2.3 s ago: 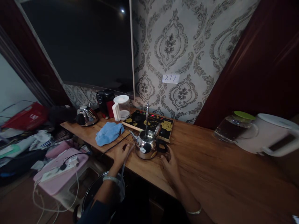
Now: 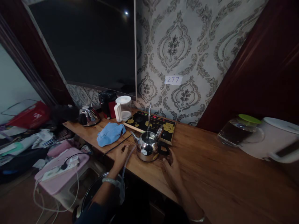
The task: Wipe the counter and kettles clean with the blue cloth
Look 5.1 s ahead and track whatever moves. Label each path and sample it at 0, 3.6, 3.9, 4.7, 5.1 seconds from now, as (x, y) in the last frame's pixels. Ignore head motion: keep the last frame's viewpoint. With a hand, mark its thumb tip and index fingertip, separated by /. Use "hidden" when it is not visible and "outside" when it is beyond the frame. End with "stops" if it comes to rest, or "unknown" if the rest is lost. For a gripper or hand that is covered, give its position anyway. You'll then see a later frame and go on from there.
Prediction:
steel kettle with black handle and hinged lid: (148, 147) (149, 145) (149, 146) (150, 140) (149, 143)
blue cloth: (110, 134) (147, 162) (137, 159) (152, 158) (149, 165)
left hand: (128, 145)/(129, 147) (151, 172)/(155, 165) (138, 167)/(137, 158) (156, 173)/(163, 158) (157, 178)/(162, 168)

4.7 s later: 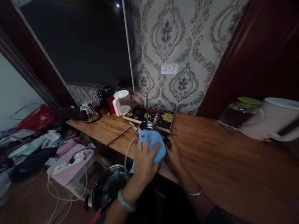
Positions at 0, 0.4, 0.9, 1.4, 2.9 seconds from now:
steel kettle with black handle and hinged lid: (148, 129) (147, 133) (149, 134) (148, 134) (150, 138)
blue cloth: (150, 145) (149, 152) (139, 142) (153, 153) (201, 172)
left hand: (155, 158)/(161, 144) (156, 163)/(160, 153) (140, 142)/(133, 134) (151, 162)/(154, 149) (164, 142)/(166, 146)
right hand: (163, 142)/(164, 136) (163, 143)/(164, 136) (163, 143)/(164, 137) (165, 143)/(164, 140) (201, 166)/(203, 162)

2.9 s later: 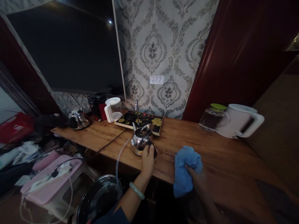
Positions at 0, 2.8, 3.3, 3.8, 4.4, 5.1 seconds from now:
blue cloth: (186, 169) (151, 156) (151, 181) (109, 155) (124, 139) (138, 157)
left hand: (154, 143)/(155, 148) (131, 147)/(134, 155) (133, 160)/(129, 153) (107, 145)/(99, 140) (129, 129)/(130, 128) (142, 163)/(146, 153)
right hand: (186, 163)/(188, 160) (150, 155)/(152, 149) (152, 179)/(150, 162) (137, 160)/(135, 157) (129, 156)/(131, 156) (152, 156)/(151, 156)

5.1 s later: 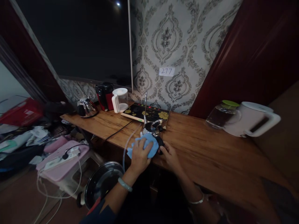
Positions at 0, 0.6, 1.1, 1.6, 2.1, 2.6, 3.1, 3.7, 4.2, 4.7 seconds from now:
blue cloth: (145, 146) (141, 148) (150, 149) (138, 138) (136, 134) (143, 129) (146, 144) (113, 121) (116, 123) (116, 123)
left hand: (148, 152)/(153, 143) (149, 151)/(156, 139) (155, 152)/(161, 141) (140, 133)/(139, 123) (140, 126)/(141, 120) (144, 122)/(147, 119) (146, 143)/(139, 136) (118, 112)/(109, 107) (155, 122)/(155, 123) (147, 122)/(148, 121)

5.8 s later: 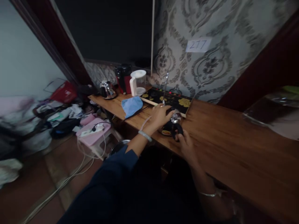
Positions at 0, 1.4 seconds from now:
steel kettle with black handle and hinged lid: (171, 123) (192, 131)
left hand: (173, 111)/(172, 108) (172, 129)/(170, 121)
right hand: (178, 133)/(175, 133) (206, 136)/(202, 143)

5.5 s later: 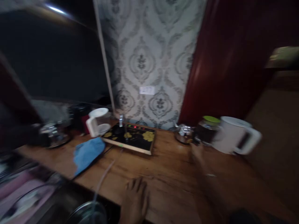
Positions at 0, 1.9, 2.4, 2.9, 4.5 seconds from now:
glass kettle with white lid and handle: (100, 122) (91, 123) (91, 123) (88, 125) (49, 157)
left hand: (144, 194)/(147, 186) (93, 123)/(92, 126) (93, 121)/(94, 126) (87, 121)/(87, 128) (42, 146)/(35, 158)

